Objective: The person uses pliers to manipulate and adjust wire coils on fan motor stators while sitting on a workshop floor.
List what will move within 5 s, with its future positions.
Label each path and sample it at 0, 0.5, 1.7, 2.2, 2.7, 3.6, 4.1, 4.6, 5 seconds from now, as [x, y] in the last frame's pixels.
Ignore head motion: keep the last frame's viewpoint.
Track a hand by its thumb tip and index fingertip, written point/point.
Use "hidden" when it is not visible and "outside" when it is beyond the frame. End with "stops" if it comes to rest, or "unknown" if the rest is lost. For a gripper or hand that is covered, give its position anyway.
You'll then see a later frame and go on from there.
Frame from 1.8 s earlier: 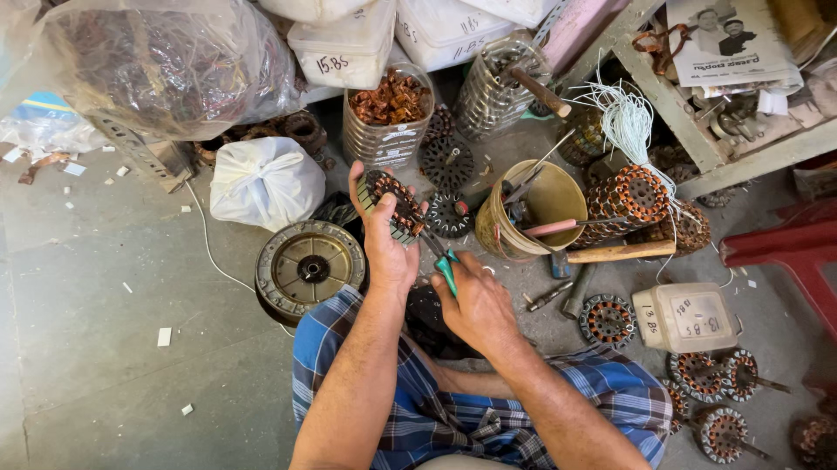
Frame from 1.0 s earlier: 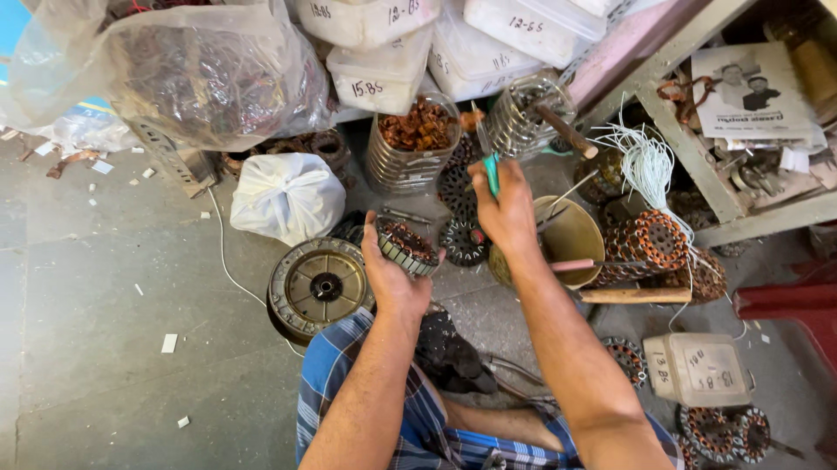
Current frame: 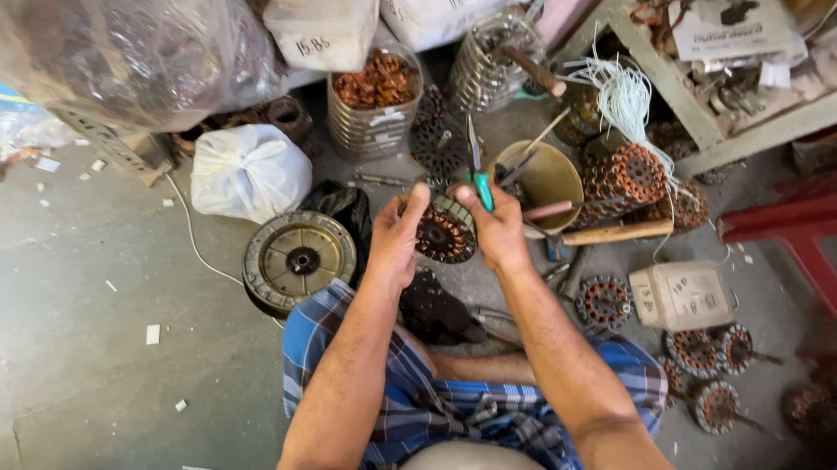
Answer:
fan motor stator with copper coils: [442, 230] [426, 206] [461, 223] [473, 232] [477, 237] stops
green-handled needle-nose pliers: [479, 176] [496, 266] [531, 291] stops
large bare metal cutting pliers: [494, 324] [494, 324] [514, 311] [519, 294] [524, 294] [523, 296] [526, 299] [520, 301] [506, 295]
left hand: [421, 184]/[429, 193] [392, 185]/[399, 195] [464, 238]/[455, 204] [480, 250]/[479, 219] [484, 254]/[488, 223] stops
right hand: [460, 186]/[451, 187] [488, 276]/[501, 272] [525, 339]/[495, 306] [531, 320]/[502, 290] [543, 321]/[510, 297] [543, 321]/[509, 299] [545, 320]/[507, 301] [524, 315]/[510, 303] [500, 318]/[491, 327]

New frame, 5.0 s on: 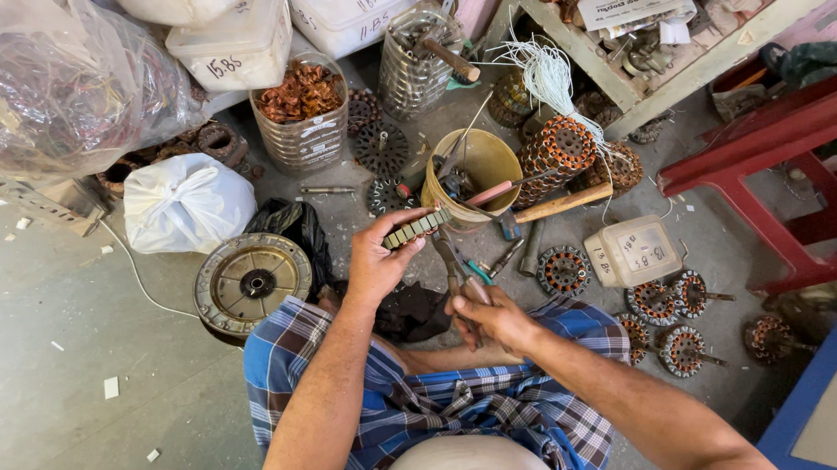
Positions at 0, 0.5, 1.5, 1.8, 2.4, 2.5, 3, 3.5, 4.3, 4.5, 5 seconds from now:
right hand: [457, 301]/[451, 312] [451, 285]/[456, 295] [463, 298]/[460, 287] [455, 301]/[456, 314] [453, 290]/[449, 293] [460, 293]/[443, 294] [465, 300]/[447, 288] [459, 296]/[459, 286] [449, 296]/[460, 299] [458, 288]/[455, 296] [467, 293]/[448, 287]

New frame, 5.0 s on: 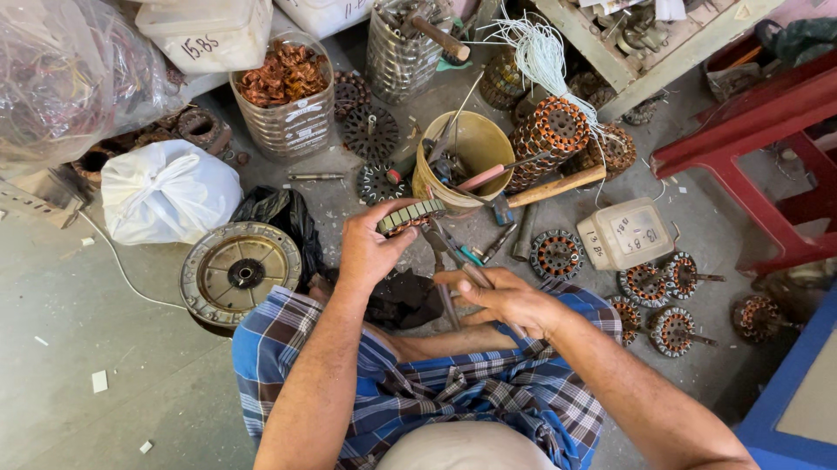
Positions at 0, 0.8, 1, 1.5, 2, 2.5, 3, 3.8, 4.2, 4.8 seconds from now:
fan motor stator with copper coils: [411, 217] [415, 222] [414, 222] [410, 215] [414, 219] [417, 222] stops
right hand: [462, 285]/[442, 279] [452, 293]/[451, 306] [436, 292]/[452, 297] [452, 289]/[436, 297] [458, 288]/[441, 280] [456, 294]/[458, 291] [463, 294]/[453, 304] [469, 290]/[443, 294] [472, 291]/[447, 286] [468, 292]/[453, 287]

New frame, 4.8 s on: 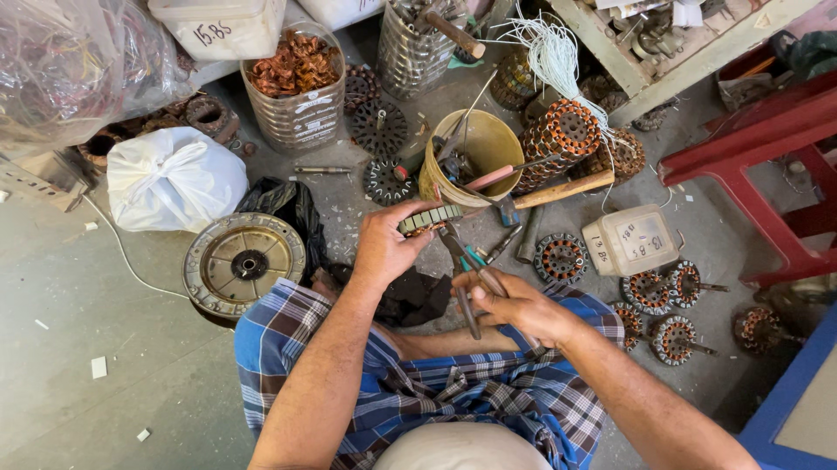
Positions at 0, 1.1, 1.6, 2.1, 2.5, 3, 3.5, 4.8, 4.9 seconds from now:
right hand: [475, 291]/[459, 284] [449, 289]/[461, 289] [466, 303]/[448, 294] [476, 292]/[456, 288] [474, 292]/[458, 289] [461, 291]/[449, 295] [455, 293]/[467, 295] [480, 295]/[460, 291] [480, 294]/[461, 292]

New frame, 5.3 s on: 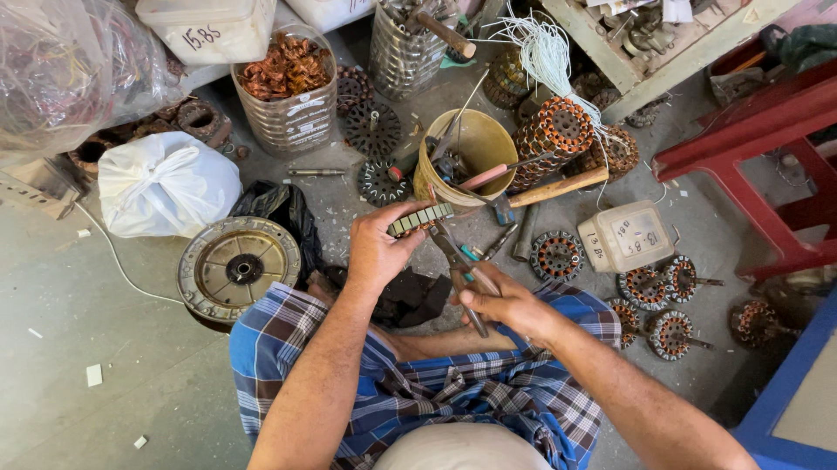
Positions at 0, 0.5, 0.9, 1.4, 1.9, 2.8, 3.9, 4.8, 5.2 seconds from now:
large bare metal cutting pliers: [464, 270] [454, 273] [451, 262] [456, 269] [462, 269] [458, 276] [457, 270] [456, 273] [449, 263]
right hand: [465, 293]/[459, 279] [439, 295]/[450, 297] [449, 282]/[448, 287] [465, 288]/[446, 282] [469, 293]/[454, 288] [443, 302]/[450, 303] [470, 289]/[446, 290] [457, 292]/[449, 297] [437, 286]/[451, 286]

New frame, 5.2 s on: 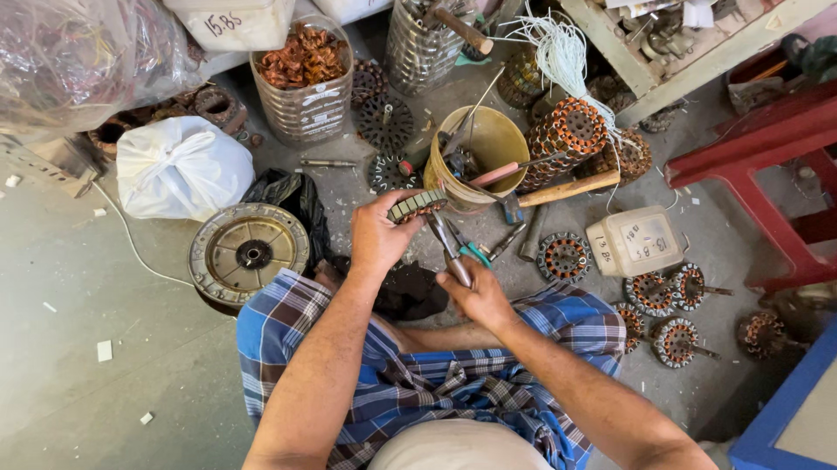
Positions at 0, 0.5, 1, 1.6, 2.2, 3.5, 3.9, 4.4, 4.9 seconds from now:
large bare metal cutting pliers: [452, 257] [455, 269] [459, 265] [463, 272] [459, 266] [460, 273] [457, 263] [453, 268] [462, 264]
right hand: [440, 279]/[454, 281] [457, 290]/[441, 284] [455, 285]/[452, 283] [457, 294]/[448, 301] [457, 287]/[452, 292] [465, 288]/[445, 295] [442, 284]/[454, 288] [462, 289]/[443, 283] [460, 285]/[455, 283]

